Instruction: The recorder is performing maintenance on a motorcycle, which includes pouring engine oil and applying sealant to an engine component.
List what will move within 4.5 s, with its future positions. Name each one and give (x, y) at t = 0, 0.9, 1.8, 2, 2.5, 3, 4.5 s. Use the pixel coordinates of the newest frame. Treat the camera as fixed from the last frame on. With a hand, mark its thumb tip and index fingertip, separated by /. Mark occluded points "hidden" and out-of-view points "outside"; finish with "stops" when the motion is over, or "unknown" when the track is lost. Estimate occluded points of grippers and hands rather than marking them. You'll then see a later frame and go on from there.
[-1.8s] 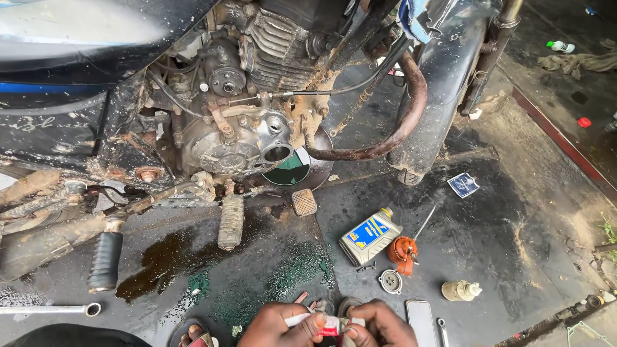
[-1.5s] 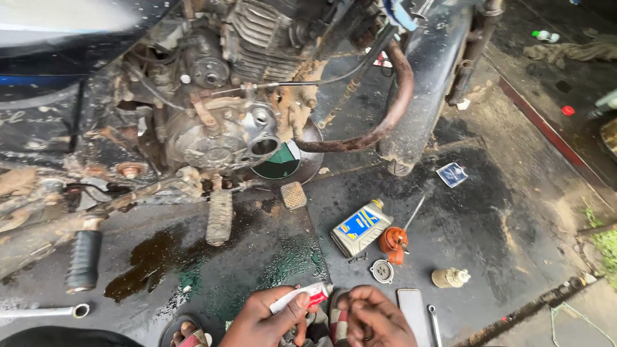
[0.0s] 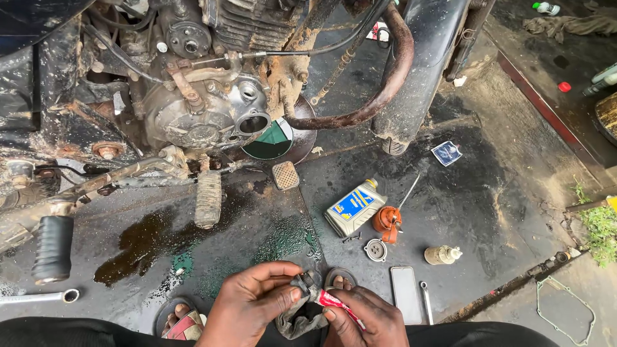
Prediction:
red and white sealant tube: (337, 306) (334, 310) hidden hidden hidden hidden (391, 345)
metal drain plug bolt: (307, 283) hidden hidden hidden hidden (367, 236) (343, 334)
left hand: (295, 298)/(298, 275) (300, 301)/(308, 288) (284, 210)/(283, 207) (284, 197)/(282, 198) (297, 198)/(293, 199) (365, 244)/(375, 221) outside/(351, 319)

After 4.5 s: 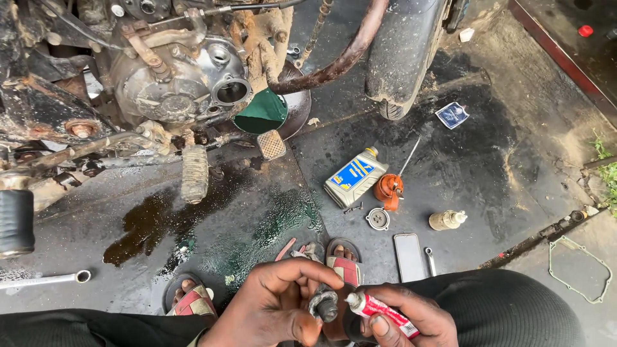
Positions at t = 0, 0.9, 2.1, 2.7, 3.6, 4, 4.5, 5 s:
red and white sealant tube: (383, 314) (383, 318) (356, 297) (372, 299) (392, 306) (394, 307) (415, 316) (416, 314)
metal drain plug bolt: (324, 305) (334, 312) (329, 290) (323, 301) (328, 277) (328, 279) (332, 287) (331, 299)
left hand: (312, 326)/(335, 289) (313, 317)/(341, 291) (308, 302)/(324, 275) (302, 306)/(327, 288) (317, 284)/(320, 278) (313, 285)/(322, 282) (314, 289)/(333, 285) (321, 294)/(343, 286)
right hand: (374, 319)/(366, 299) (370, 323)/(362, 302) (353, 308)/(362, 292) (353, 317)/(358, 304) (349, 311)/(360, 297) (352, 313)/(361, 299) (368, 313)/(374, 298) (375, 321)/(377, 310)

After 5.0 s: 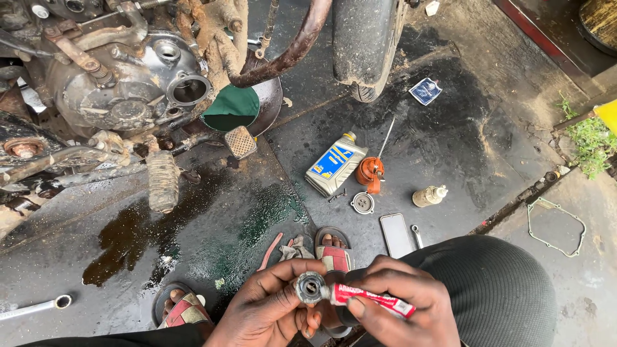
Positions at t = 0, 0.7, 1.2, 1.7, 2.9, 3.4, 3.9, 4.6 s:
red and white sealant tube: (372, 301) (338, 197) (346, 222) (334, 221) stops
metal drain plug bolt: (310, 287) (250, 237) (260, 250) (274, 244) (264, 248) (280, 242) (259, 272) (272, 264)
left hand: (299, 284)/(323, 272) (233, 236)/(254, 225) (246, 245)/(265, 239) (257, 243)/(275, 236) (252, 248)/(259, 232) (270, 259)/(271, 253) (277, 268)/(275, 255) (276, 281)/(265, 246)
right hand: (355, 304)/(356, 293) (340, 199)/(340, 202) (359, 222)/(355, 225) (366, 228)/(368, 222) (274, 267)/(280, 237) (292, 259)/(295, 234) (286, 265)/(272, 256) (287, 264)/(277, 257)

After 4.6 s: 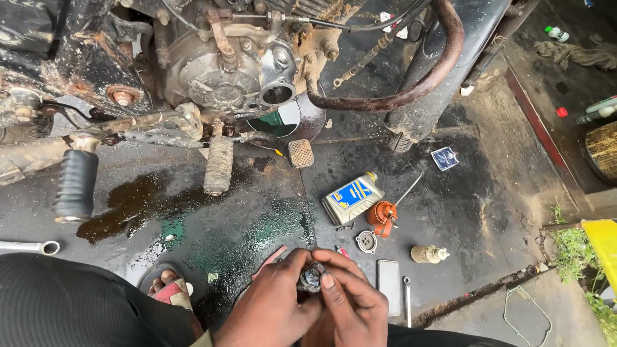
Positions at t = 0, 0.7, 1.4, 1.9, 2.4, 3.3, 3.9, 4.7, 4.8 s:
metal drain plug bolt: (311, 277) (316, 271) (331, 285) (328, 290) (325, 294) (325, 281) (329, 288) stops
left hand: (313, 294)/(309, 258) (319, 290)/(322, 256) (322, 298)/(334, 257) (327, 308)/(328, 288) (318, 280)/(322, 265) (315, 288)/(333, 257) (319, 299)/(339, 257) (308, 303)/(333, 265) (312, 299)/(336, 261)
right hand: (325, 280)/(316, 271) (328, 275)/(325, 268) (341, 288)/(342, 279) (341, 293)/(344, 277) (335, 282)/(337, 273) (346, 283)/(341, 270) (350, 294)/(348, 278) (342, 298)/(340, 282) (345, 297)/(343, 280)

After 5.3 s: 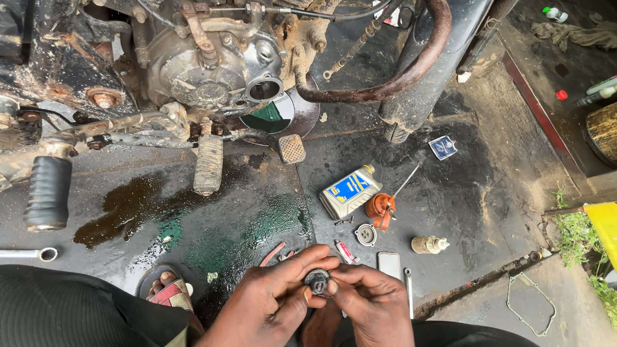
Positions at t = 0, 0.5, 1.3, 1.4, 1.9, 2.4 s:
metal drain plug bolt: (317, 282) (313, 267) (314, 285) (312, 287) (309, 304) (308, 296)
left hand: (308, 298)/(325, 249) (301, 270)/(317, 238) (302, 280)/(316, 232) (301, 284)/(319, 237) (311, 294)/(316, 293) (312, 270)/(303, 296)
right hand: (333, 287)/(331, 274) (330, 279)/(323, 260) (327, 290)/(325, 276) (324, 293)/(324, 282) (314, 311)/(322, 276) (323, 301)/(322, 283)

